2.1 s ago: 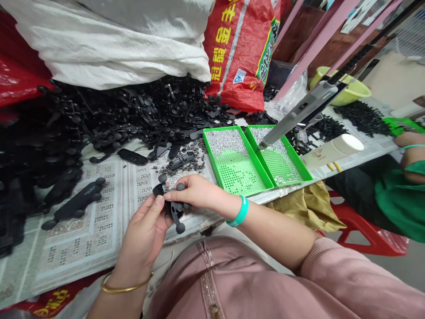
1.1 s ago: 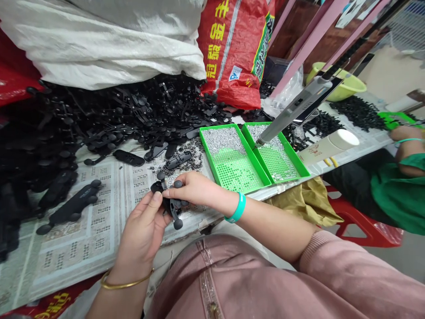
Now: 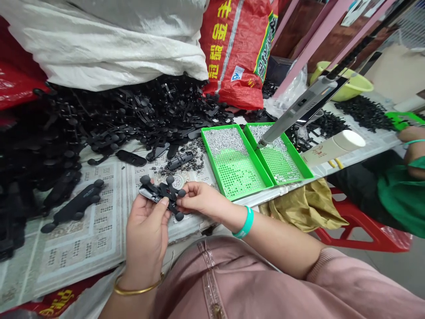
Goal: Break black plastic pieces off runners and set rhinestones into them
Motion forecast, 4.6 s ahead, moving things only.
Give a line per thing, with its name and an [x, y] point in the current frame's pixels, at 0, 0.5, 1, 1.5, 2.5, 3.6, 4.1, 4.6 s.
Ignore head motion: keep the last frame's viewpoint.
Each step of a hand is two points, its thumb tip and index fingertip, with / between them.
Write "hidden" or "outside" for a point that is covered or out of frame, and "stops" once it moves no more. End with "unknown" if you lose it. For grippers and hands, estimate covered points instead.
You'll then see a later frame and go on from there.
black plastic holder with round-tipped arms: [163, 195] [164, 196] [169, 200] [173, 200] [158, 189] [151, 195] stops
black oval plastic cover plate: hidden hidden hidden hidden [171, 174] [155, 196] stops
left hand: [169, 195]/[157, 181] [171, 196]/[148, 178] [177, 200]/[162, 181] [179, 200]/[162, 183] [166, 187]/[152, 180] [154, 194]/[138, 186] [151, 191]/[140, 187] unknown
right hand: [175, 204]/[181, 199] [182, 193]/[181, 189] [170, 196]/[176, 193] [173, 199]/[177, 191] [185, 170]/[181, 168] [172, 193]/[178, 191] [181, 197]/[179, 189] unknown

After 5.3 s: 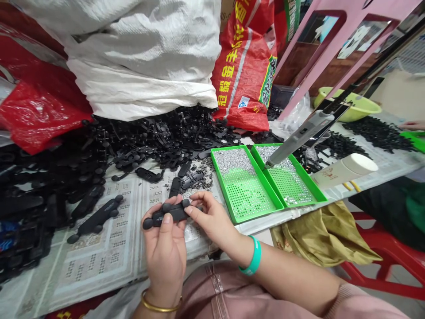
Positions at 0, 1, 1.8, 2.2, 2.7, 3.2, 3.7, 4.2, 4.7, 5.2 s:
black plastic holder with round-tipped arms: [167, 214] [174, 240] [186, 223] [189, 224] [188, 225] [200, 225] [218, 226] [216, 216] [221, 208] [221, 208]
black oval plastic cover plate: [169, 214] [178, 241] [188, 227] [191, 227] [190, 228] [202, 228] [219, 229] [216, 216] [222, 208] [221, 208]
grey electric screwdriver: [299, 138] [299, 138] [299, 138] [299, 138] [299, 138] [299, 138] [299, 138] [302, 137] [304, 165] [289, 164]
left hand: [168, 215]/[162, 206] [184, 224]/[183, 219] [177, 234]/[177, 226] [181, 237]/[180, 229] [179, 239]/[177, 232] [197, 233]/[190, 219] [224, 236]/[218, 241] [221, 213]/[213, 212] [228, 207]/[221, 210] [226, 206]/[220, 211]
right hand: [186, 208]/[189, 204] [193, 222]/[183, 213] [201, 227]/[201, 217] [204, 226]/[202, 217] [203, 226]/[202, 219] [210, 225]/[212, 219] [227, 232]/[225, 219] [285, 148]/[298, 135] [286, 169]/[268, 169] [275, 167]/[260, 167]

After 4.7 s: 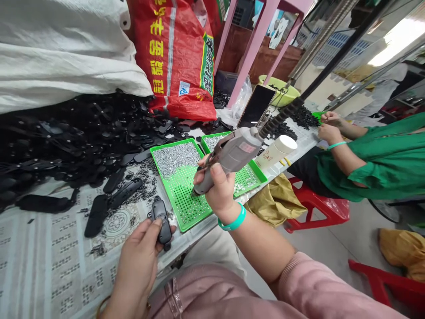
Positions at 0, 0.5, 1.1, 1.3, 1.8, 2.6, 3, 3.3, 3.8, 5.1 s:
black plastic holder with round-tipped arms: [161, 221] [161, 221] [162, 220] [162, 221] [161, 223] [159, 222] [165, 239] [163, 243] [159, 244] [162, 244]
black oval plastic cover plate: [161, 221] [161, 221] [162, 220] [162, 221] [162, 222] [159, 222] [165, 239] [163, 242] [159, 244] [163, 245]
grey electric screwdriver: [230, 158] [219, 158] [229, 155] [221, 162] [209, 168] [239, 177] [213, 166] [212, 155] [195, 152] [197, 173]
left hand: [167, 218]/[163, 221] [166, 217]/[161, 224] [166, 215]/[164, 222] [167, 215]/[165, 222] [164, 217]/[165, 223] [162, 217]/[163, 221] [166, 223]/[162, 216] [164, 225]/[160, 223] [159, 226]/[154, 227] [164, 224]/[158, 224]
right hand: [213, 165]/[201, 166] [205, 163]/[194, 165] [215, 159]/[201, 162] [215, 163]/[191, 170] [190, 181]/[176, 185] [202, 197]/[177, 185] [197, 180]/[181, 171] [197, 163]/[186, 159] [179, 158]/[171, 159] [176, 192]/[165, 195]

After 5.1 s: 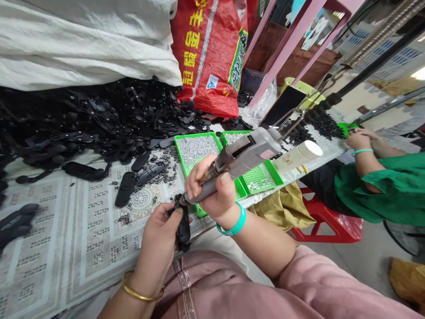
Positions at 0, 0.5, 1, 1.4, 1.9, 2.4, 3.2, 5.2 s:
black plastic holder with round-tipped arms: [183, 224] [179, 215] [182, 187] [186, 184] [171, 197] [171, 196] [171, 198] hidden
black oval plastic cover plate: [183, 225] [179, 216] [185, 190] [188, 187] [171, 197] [173, 196] [171, 198] hidden
grey electric screwdriver: [236, 161] [263, 164] [231, 146] [238, 151] [250, 144] [243, 143] [231, 156] [281, 138]
left hand: [186, 206]/[178, 206] [183, 202]/[177, 199] [184, 204]/[157, 181] [182, 207]/[179, 208] [170, 210]/[165, 214] [172, 209]/[165, 214] [174, 208]/[172, 215] [104, 188]/[105, 182]
right hand: [218, 174]/[200, 178] [225, 180]/[207, 171] [190, 169]/[196, 150] [203, 163]/[206, 153] [242, 145]/[227, 147] [234, 143]/[223, 147] [236, 158]/[196, 162] [272, 141]/[258, 140]

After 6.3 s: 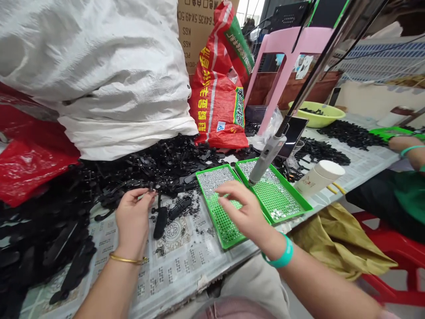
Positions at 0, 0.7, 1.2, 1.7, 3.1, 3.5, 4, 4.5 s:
black plastic holder with round-tipped arms: hidden hidden hidden hidden [135, 275] [144, 284] [152, 268] [155, 261]
left hand: [154, 189]/[147, 189] [167, 205]/[167, 207] [163, 209]/[164, 213] [144, 202]/[134, 195] [140, 261]/[147, 260] [152, 264]/[157, 268] [162, 256]/[163, 254] [162, 254]/[164, 250]
right hand: [223, 198]/[217, 191] [181, 202]/[172, 196] [184, 202]/[176, 196] [188, 198]/[179, 191] [165, 254]/[160, 243] [177, 193]/[175, 191] [187, 227]/[185, 228] [183, 218]/[183, 216]

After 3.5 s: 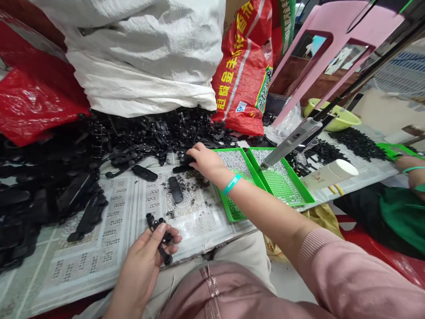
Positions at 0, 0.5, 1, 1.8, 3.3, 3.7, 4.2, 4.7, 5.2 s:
black plastic holder with round-tipped arms: [159, 238] [167, 226] [169, 222] [172, 208] [181, 222] [181, 222] [185, 224] [187, 224] [190, 227]
left hand: [168, 223]/[170, 227] [177, 218]/[176, 217] [175, 216]/[176, 214] [189, 205]/[184, 205] [184, 216]/[174, 216] [185, 218]/[177, 216] [185, 217]/[179, 220] [186, 217]/[181, 220] [186, 218]/[183, 222]
right hand: [191, 165]/[188, 163] [198, 198]/[195, 198] [195, 189]/[193, 187] [191, 204]/[187, 203] [180, 209]/[182, 210] [180, 210]/[182, 212] [181, 213]/[184, 213] [183, 214]/[186, 213] [185, 214]/[187, 215]

